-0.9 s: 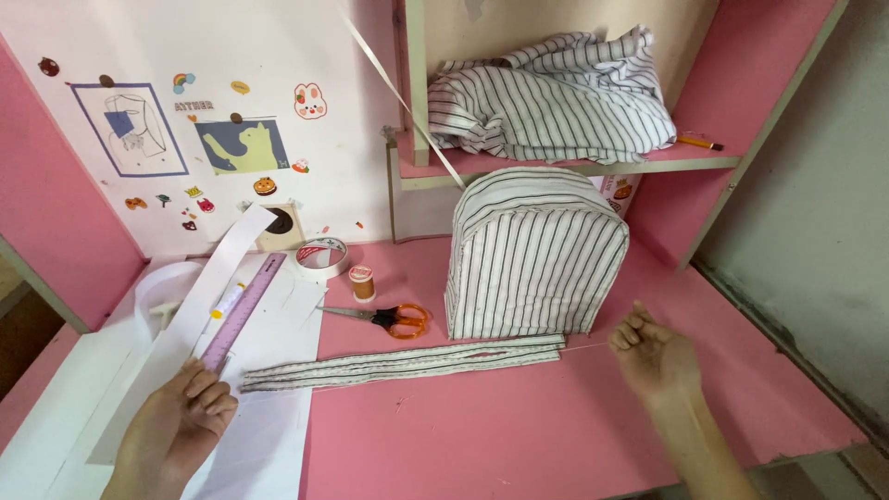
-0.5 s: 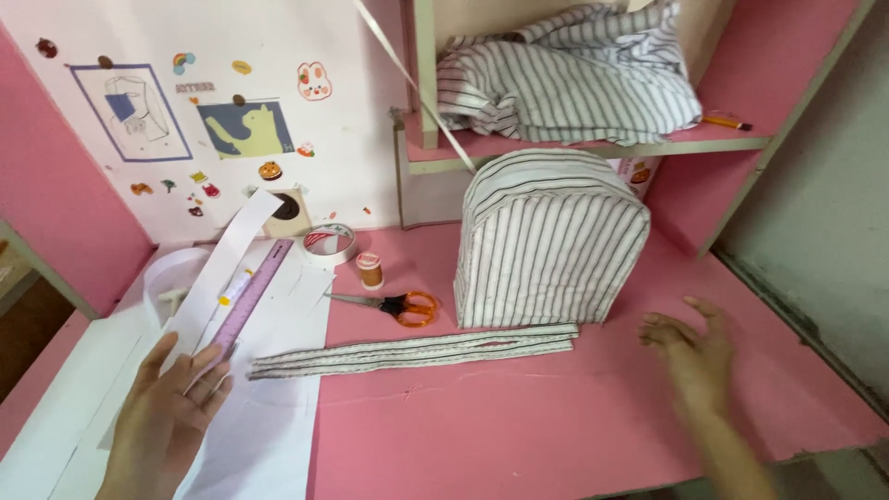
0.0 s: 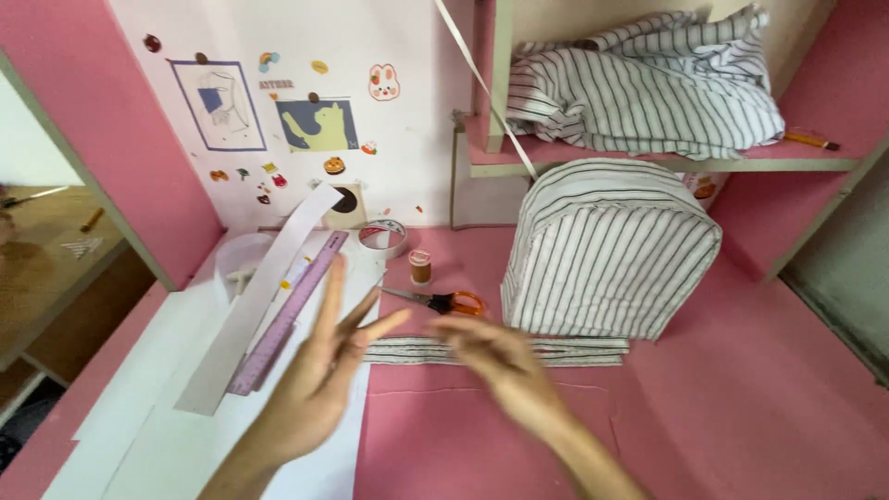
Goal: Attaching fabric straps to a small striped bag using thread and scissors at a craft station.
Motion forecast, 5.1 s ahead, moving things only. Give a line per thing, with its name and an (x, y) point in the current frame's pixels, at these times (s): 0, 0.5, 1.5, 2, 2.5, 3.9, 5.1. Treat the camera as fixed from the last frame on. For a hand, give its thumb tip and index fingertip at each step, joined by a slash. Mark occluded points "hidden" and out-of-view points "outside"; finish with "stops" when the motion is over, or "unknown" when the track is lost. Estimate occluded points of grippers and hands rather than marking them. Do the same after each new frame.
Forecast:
needle with white thread: (479, 390) (459, 397) (415, 318) (458, 374) (544, 385) (474, 337) (482, 376)
left hand: (365, 337)/(339, 257) (366, 335)/(342, 257) (168, 314)/(113, 248) (274, 363)/(233, 289) (371, 372)/(343, 291) (250, 352)/(241, 291) (296, 415)/(308, 398)
right hand: (449, 342)/(428, 323) (446, 364)/(440, 387) (636, 323)/(619, 335) (677, 355)/(639, 320) (380, 371)/(362, 378) (705, 333)/(704, 357) (712, 315)/(710, 321)

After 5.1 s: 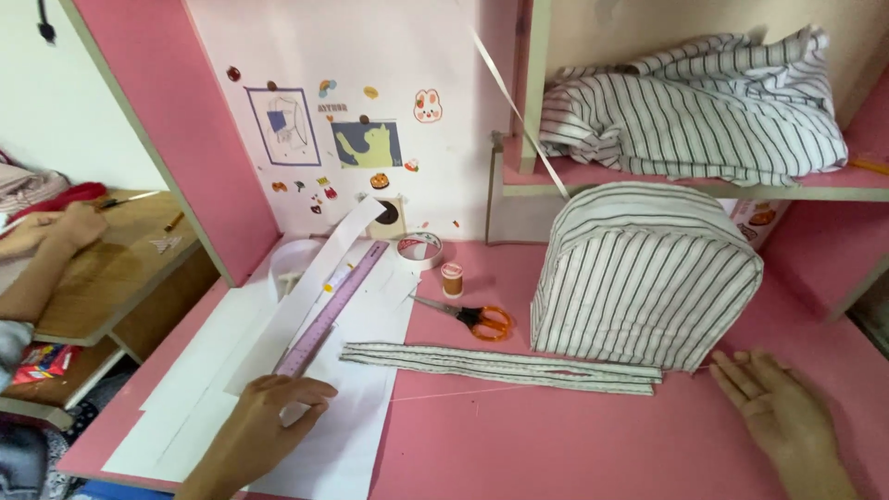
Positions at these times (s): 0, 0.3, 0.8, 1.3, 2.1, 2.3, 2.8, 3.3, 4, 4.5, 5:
striped fabric strap: (497, 358) (497, 358) (502, 357) (506, 344) (639, 351) (654, 344) (641, 334) (639, 331) (643, 321) (648, 310) (652, 311)
needle with white thread: (500, 390) (527, 391) (590, 411) (573, 406) (670, 412) (667, 410) (668, 405) (713, 344) (689, 303) (681, 313) (669, 319)
left hand: (325, 407)/(336, 393) (331, 399)/(343, 381) (365, 349)/(365, 330) (363, 327)/(360, 339) (687, 267)/(646, 197) (710, 257)/(668, 193) (699, 245)/(681, 220) (694, 249)/(680, 226) (691, 240)/(673, 197) (675, 232)/(657, 194) (671, 230)/(656, 195)
right hand: (755, 352)/(753, 358) (768, 360)/(769, 363) (775, 355)/(789, 375) (754, 360)/(760, 366) (772, 361)/(764, 355) (756, 362)/(750, 358) (752, 355)/(741, 356) (781, 248)/(780, 241) (716, 225)/(712, 220) (703, 233)/(700, 221) (696, 237)/(690, 218)

